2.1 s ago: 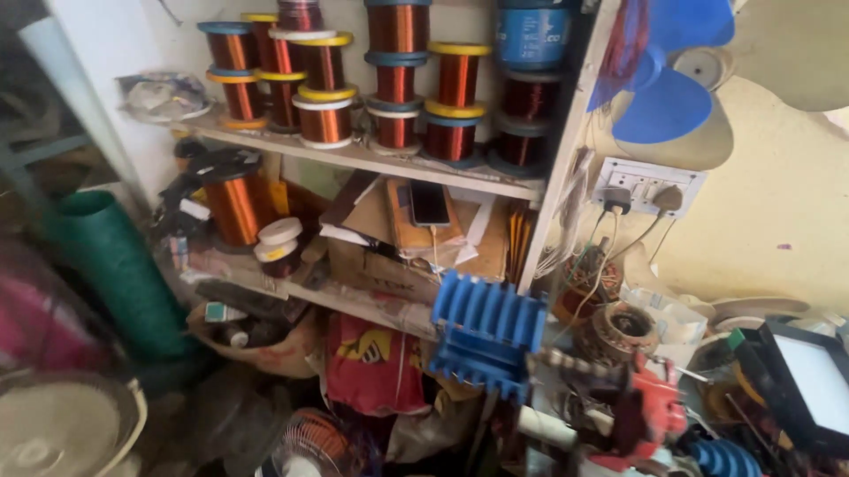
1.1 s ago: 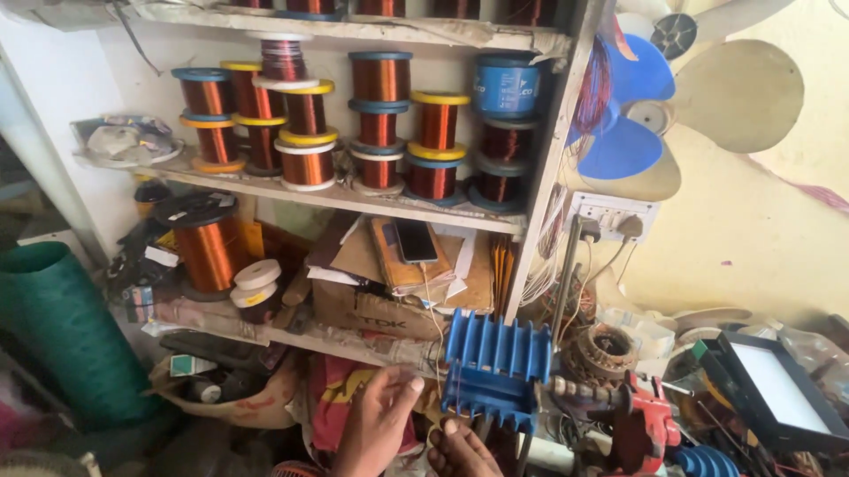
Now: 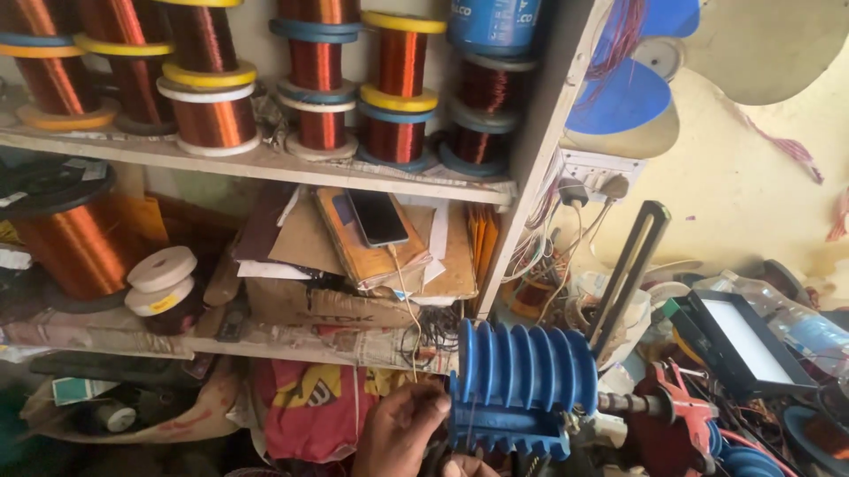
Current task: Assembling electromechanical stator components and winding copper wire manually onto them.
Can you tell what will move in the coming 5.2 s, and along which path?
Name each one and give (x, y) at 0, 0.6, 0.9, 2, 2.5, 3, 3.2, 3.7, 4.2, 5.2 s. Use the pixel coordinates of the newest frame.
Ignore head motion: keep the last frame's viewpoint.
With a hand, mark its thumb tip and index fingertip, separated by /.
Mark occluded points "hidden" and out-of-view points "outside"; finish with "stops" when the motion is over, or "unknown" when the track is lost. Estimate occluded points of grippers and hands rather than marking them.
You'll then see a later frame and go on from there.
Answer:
blue stepped coil winding former: (520, 388) (520, 386) (523, 393) (534, 404) (499, 399) (523, 395) (526, 394) (523, 391) (525, 387) (529, 395)
thin copper wire strand: (472, 421) (455, 426) hidden hidden hidden hidden hidden hidden hidden hidden
right hand: (442, 448)/(435, 452) (445, 454)/(439, 460) (444, 456)/(442, 459) (642, 379)/(623, 389) (646, 398)/(635, 389) (629, 376)/(618, 389) (632, 375)/(615, 372) (619, 378)/(608, 372) (621, 374)/(614, 371) (451, 463)/(471, 459)

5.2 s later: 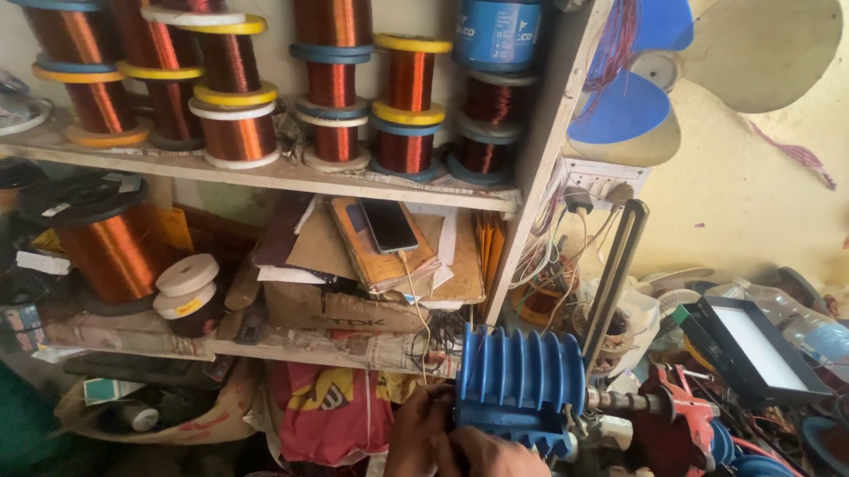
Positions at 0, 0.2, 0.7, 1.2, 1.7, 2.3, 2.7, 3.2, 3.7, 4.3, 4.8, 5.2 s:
blue stepped coil winding former: (519, 390) (520, 384) (524, 380) (529, 383) (522, 380) (522, 376) (501, 382) (488, 380) (485, 383) (518, 365) stops
left hand: (446, 397)/(453, 391) (447, 395)/(455, 389) (451, 393)/(456, 386) (453, 406)/(457, 401) (453, 404)/(460, 400) (453, 397)/(459, 391) (458, 419)/(459, 417) (458, 397)/(468, 408) (463, 390)/(466, 411) (451, 426)/(468, 421) (463, 444)/(457, 431) (470, 463)/(464, 448)
right hand: (434, 447)/(455, 444) (450, 413)/(468, 402) (452, 400)/(467, 389) (462, 418)/(478, 406) (485, 380)/(505, 356) (471, 365)/(501, 346) (482, 337)/(512, 365) (475, 339)/(502, 353) (480, 347)/(508, 360) (491, 395)/(507, 412) (487, 432)/(501, 436) (486, 432)/(498, 438)

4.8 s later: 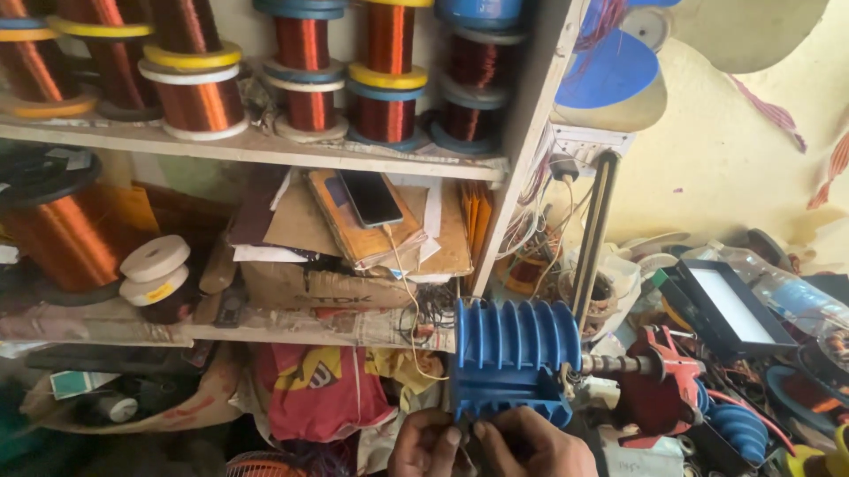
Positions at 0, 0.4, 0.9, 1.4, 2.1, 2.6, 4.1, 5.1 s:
thin copper wire strand: (463, 397) (466, 402) (477, 397) (474, 371) (478, 362) hidden hidden hidden
left hand: (454, 431)/(446, 418) (461, 450)/(455, 436) (477, 441)/(478, 429) (446, 445)/(461, 429) (465, 350)/(475, 355) (461, 311)/(473, 307) (488, 335)/(490, 315) (459, 317)/(486, 313)
right hand: (481, 427)/(496, 429) (480, 426)/(492, 432) (486, 427)/(499, 419) (478, 403)/(492, 380) (472, 404)/(487, 396) (493, 388)/(507, 397) (521, 403)/(571, 359) (463, 414)/(511, 357)

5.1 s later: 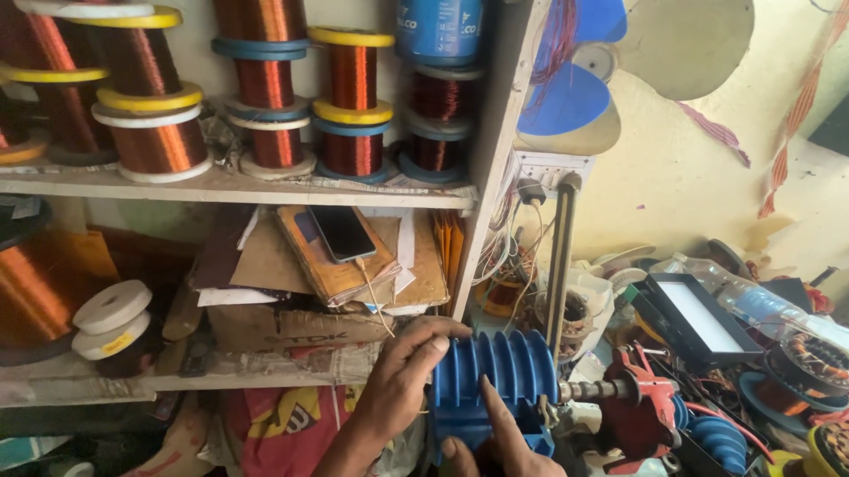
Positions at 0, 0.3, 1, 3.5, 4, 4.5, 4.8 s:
thin copper wire strand: hidden hidden hidden (476, 422) (481, 420) (489, 403) (482, 389)
left hand: (440, 339)/(466, 334) (440, 341)/(466, 336) (439, 344)/(466, 335) (469, 325)/(460, 331) (472, 345)/(472, 339) (477, 357)/(474, 333) (479, 355)/(470, 326)
right hand: (450, 437)/(493, 376) (438, 445)/(474, 378) (422, 461)/(456, 390) unknown

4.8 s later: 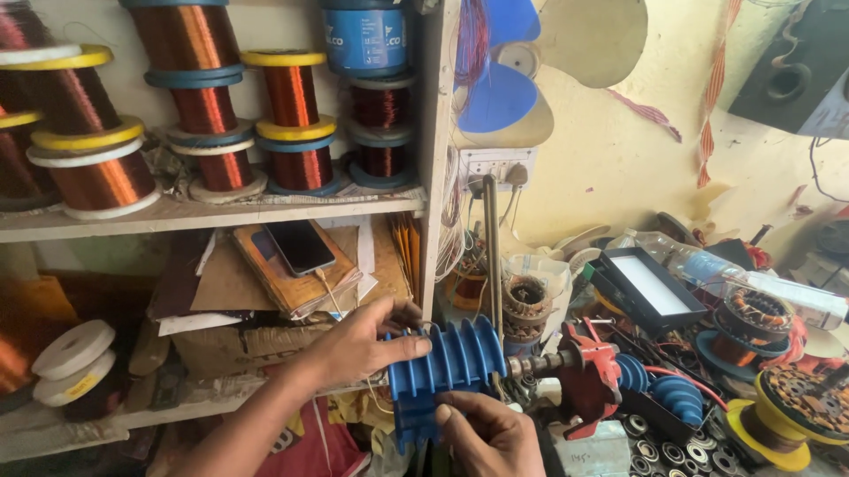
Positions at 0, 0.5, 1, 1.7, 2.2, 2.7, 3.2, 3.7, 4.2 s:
thin copper wire strand: (436, 382) (446, 376) (447, 376) (445, 373) (451, 379) (455, 381) (453, 372) (451, 373) (453, 365)
left hand: (425, 348)/(421, 322) (430, 369)/(428, 339) (440, 359)/(428, 344) (438, 358)/(421, 344) (429, 341)/(409, 340) (447, 356)/(425, 349) (435, 342)/(441, 339) (434, 346)/(437, 334) (445, 340)/(451, 334)
right hand: (444, 412)/(439, 405) (450, 398)/(449, 398) (447, 392)/(454, 395) (447, 390)/(459, 398) (449, 393)/(461, 399) stops

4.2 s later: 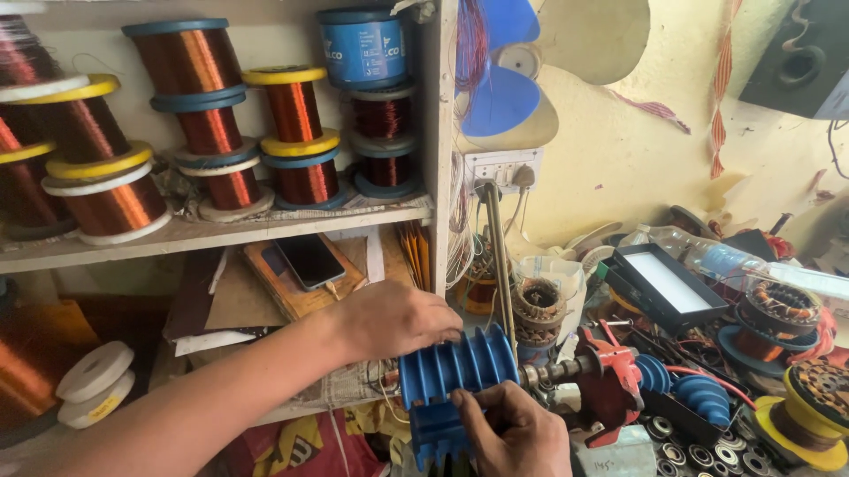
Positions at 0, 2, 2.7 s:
thin copper wire strand: (458, 368) (449, 423) (463, 423)
left hand: (449, 343)/(455, 337) (418, 372)/(425, 359) (427, 371)/(449, 371)
right hand: (458, 391)/(473, 405) (457, 472)/(464, 475) (463, 459)/(472, 472)

